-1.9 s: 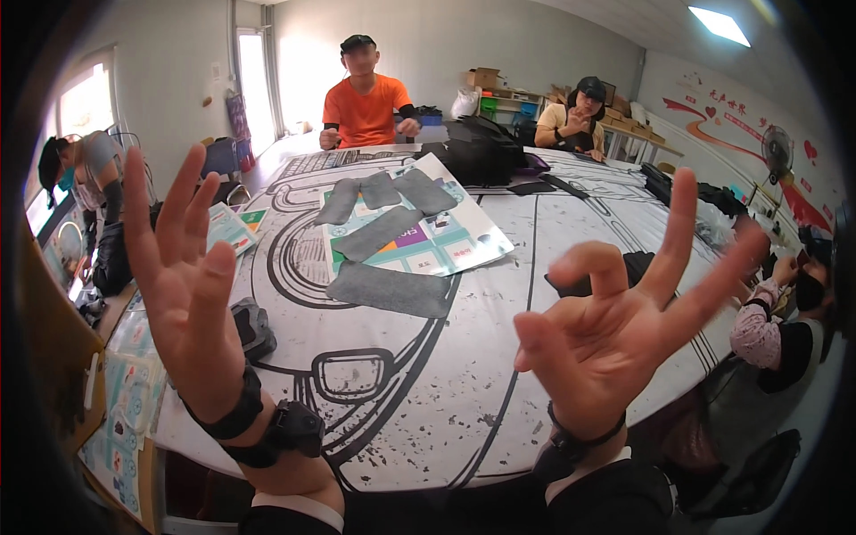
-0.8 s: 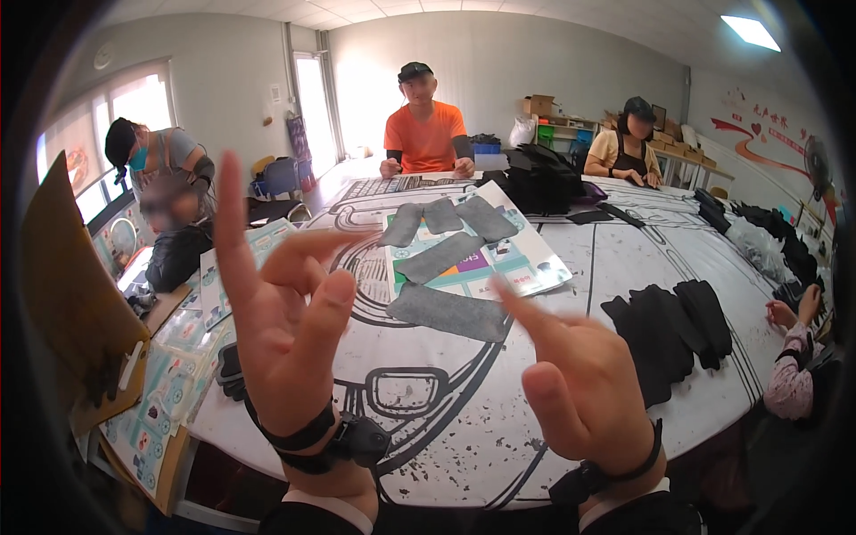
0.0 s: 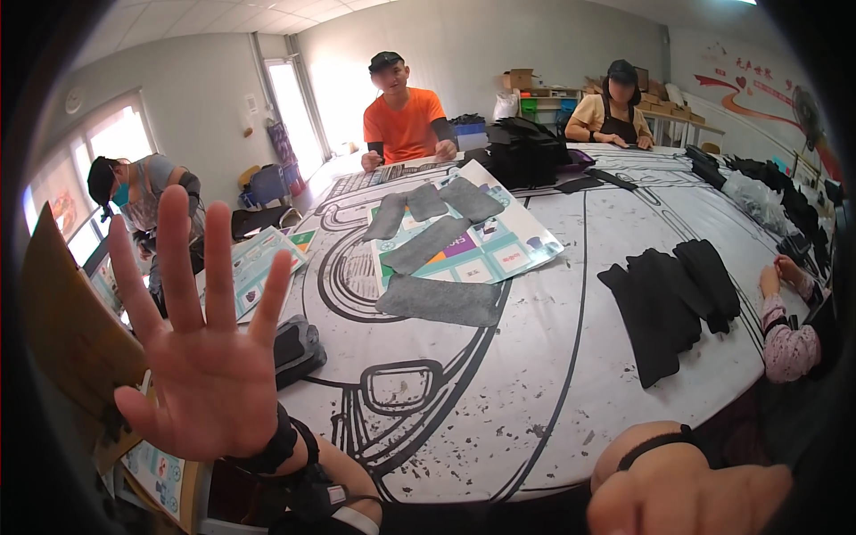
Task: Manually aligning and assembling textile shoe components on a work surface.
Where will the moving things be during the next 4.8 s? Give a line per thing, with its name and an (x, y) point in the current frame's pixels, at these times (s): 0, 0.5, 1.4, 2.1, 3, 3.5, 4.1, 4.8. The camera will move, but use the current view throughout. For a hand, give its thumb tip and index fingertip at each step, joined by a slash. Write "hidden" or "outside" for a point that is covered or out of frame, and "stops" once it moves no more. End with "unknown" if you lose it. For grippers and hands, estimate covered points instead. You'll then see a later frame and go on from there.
gray fabric piece: (439, 301) (428, 300) (511, 370) (566, 412) (547, 405) stops
gray fabric piece: (425, 243) (425, 243) (423, 301) (473, 309) (434, 324) (428, 315) (447, 308) (447, 308)
colorful laminated poster: (465, 237) (465, 237) (465, 237) (465, 237) (447, 242) (454, 208) (644, 206) (636, 204)
left hand: (115, 395)/(130, 224) (81, 381)/(91, 256) (385, 252)/(396, 230) (470, 329)/(467, 327) (459, 343)/(452, 344) (460, 349)/(450, 348) (458, 344)/(449, 342) (468, 343)/(461, 339)
right hand: (608, 490)/(600, 487) (471, 313)/(473, 313) (571, 425)/(564, 413) (644, 436)/(640, 430) (545, 253)/(566, 248) (577, 205)/(575, 190) (681, 229)/(678, 228) (542, 414)/(554, 409)

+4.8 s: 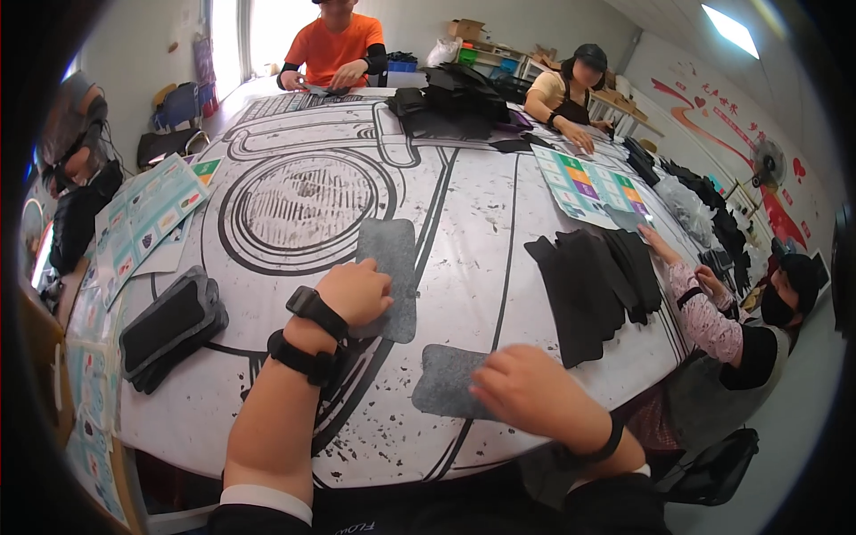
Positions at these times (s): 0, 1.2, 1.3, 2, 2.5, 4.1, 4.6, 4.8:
gray fabric piece: (461, 384) (461, 384) (461, 384) hidden hidden (510, 398) (314, 389) (406, 364)
left hand: (389, 302)/(381, 296) (375, 300)/(366, 292) (373, 300)/(365, 292) (340, 272)/(326, 265) (319, 273)/(307, 268) (324, 274)/(310, 270) (326, 273)/(320, 270) (325, 272)/(318, 271)
right hand: (476, 394)/(489, 389) (459, 433)/(456, 417) (457, 433)/(454, 416) (450, 430)/(448, 418) (578, 382)/(585, 366) (469, 435)/(463, 440) (319, 413)/(312, 380) (423, 398)/(423, 391)

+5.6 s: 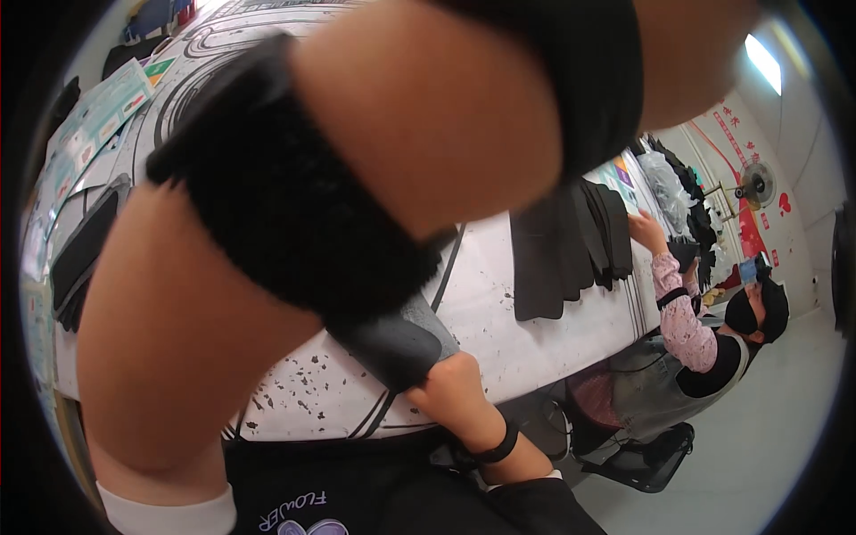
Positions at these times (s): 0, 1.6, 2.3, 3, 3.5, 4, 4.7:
gray fabric piece: (399, 345) (342, 345) (310, 363) (311, 358) (296, 326) (324, 392) (303, 400)
left hand: (560, 151)/(569, 83) (298, 388)/(309, 362) (281, 417)/(298, 394) (281, 383)/(275, 382) (163, 325)/(173, 335) (227, 428)/(249, 421) (238, 449)/(247, 397)
right hand: (397, 379)/(419, 383) (306, 380)/(303, 362) (353, 418)/(348, 403) (370, 378)/(365, 374) (411, 367)/(408, 370) (405, 403)/(400, 404) (375, 431)/(365, 387)

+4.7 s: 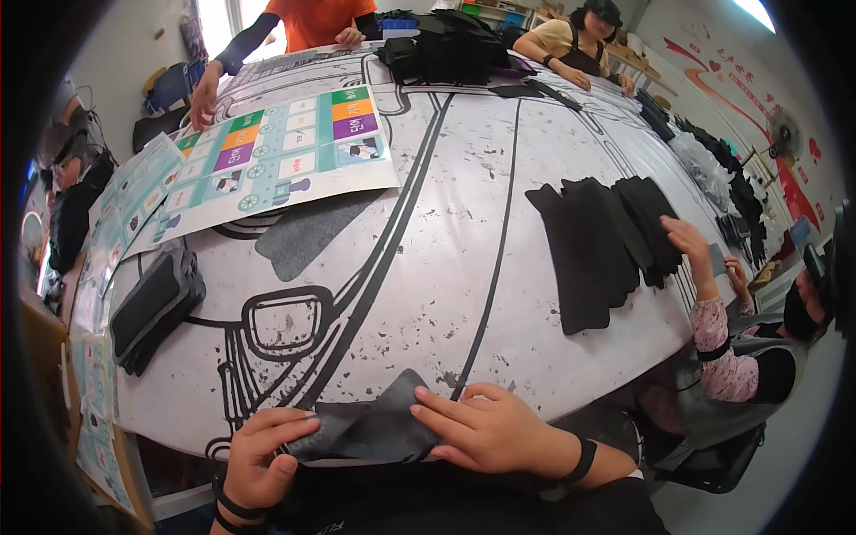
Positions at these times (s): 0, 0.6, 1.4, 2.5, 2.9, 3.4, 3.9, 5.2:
gray fabric piece: (364, 428) (374, 397) (377, 408) (379, 396) stops
black foam pad: (144, 301) (144, 301) (144, 301) (144, 301) (144, 301) (160, 296) (159, 293) (387, 474)
left hand: (299, 469)/(311, 427) (253, 446)/(250, 427) (313, 464)/(312, 455) (236, 415)/(228, 406) (191, 349)/(181, 330) (159, 324)/(150, 300) (151, 321)/(139, 295) (385, 495)/(351, 467)
right hand: (433, 454)/(422, 413) (459, 408)/(457, 389) (471, 390)/(469, 382) (469, 390)/(472, 382) (479, 385)/(483, 378) (480, 381)/(482, 377) (499, 377)/(501, 367) (480, 445)/(457, 434)

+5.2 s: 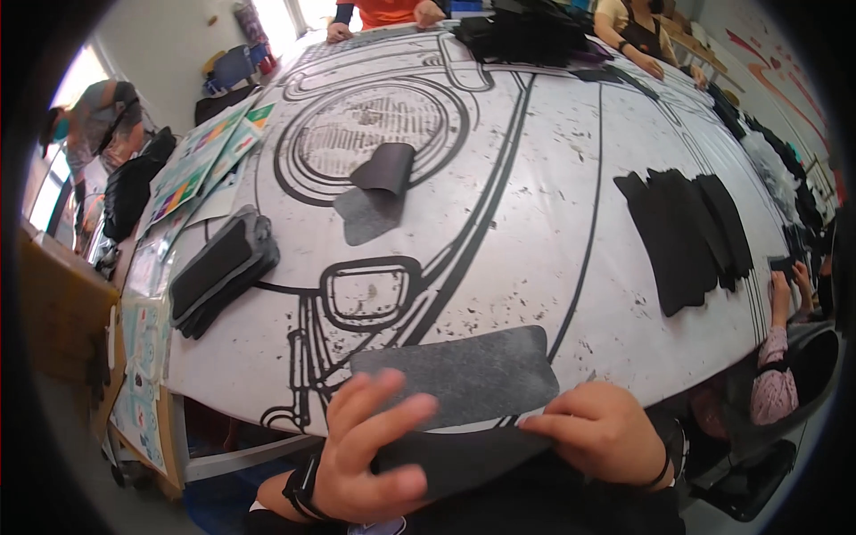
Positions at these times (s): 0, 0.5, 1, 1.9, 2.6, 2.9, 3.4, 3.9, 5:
black foam pad: (461, 457) (424, 415) (461, 438) (450, 391) stops
left hand: (449, 479)/(434, 449) (334, 426)/(320, 416) (409, 462)/(409, 444) (347, 435)/(276, 397) (352, 431)/(320, 397) (375, 426)/(351, 391) (378, 419)/(362, 382) (379, 412)/(373, 376) (465, 449)/(476, 401)
right hand: (552, 433)/(534, 419) (507, 427)/(510, 357) (557, 397)/(551, 383) (556, 401)/(565, 399) (542, 404)/(550, 401) (558, 397)/(564, 401) (565, 390)/(570, 396) (560, 393)/(570, 398) (476, 428)/(476, 368)

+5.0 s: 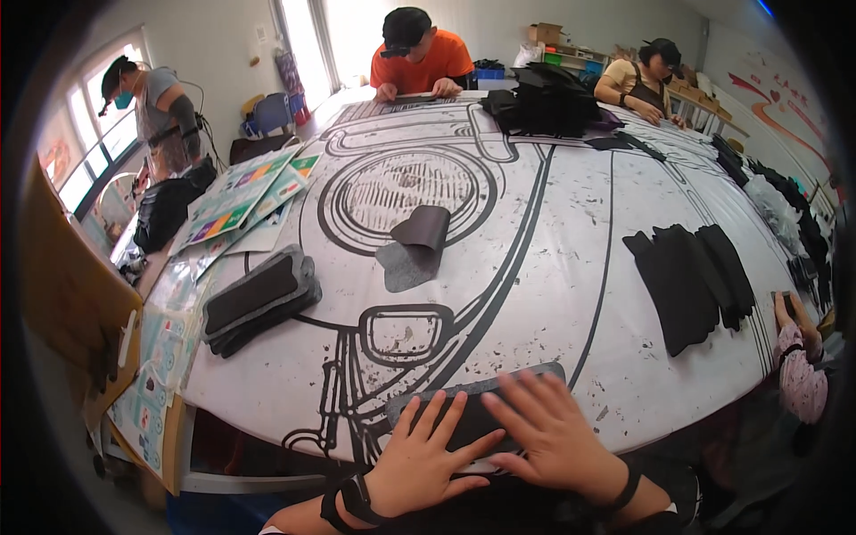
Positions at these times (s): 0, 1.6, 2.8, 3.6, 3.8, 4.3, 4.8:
gray fabric piece: (475, 389) (459, 430) (411, 416) (369, 425) (356, 417) (185, 229) (226, 210)
black foam pad: (475, 417) (454, 416) (413, 392) (373, 414) (358, 402) (192, 228) (227, 205)
left hand: (485, 479)/(498, 433) (349, 397)/(315, 341) (312, 395)/(325, 386) (317, 440)/(328, 417) (284, 417)/(293, 401) (160, 271)/(153, 256) (201, 246)/(195, 239)
right hand: (498, 455)/(502, 399) (554, 441)/(540, 432) (506, 414)/(489, 415) (440, 434)/(424, 427) (443, 421)/(409, 417) (527, 306)/(524, 276) (553, 291)/(547, 276)

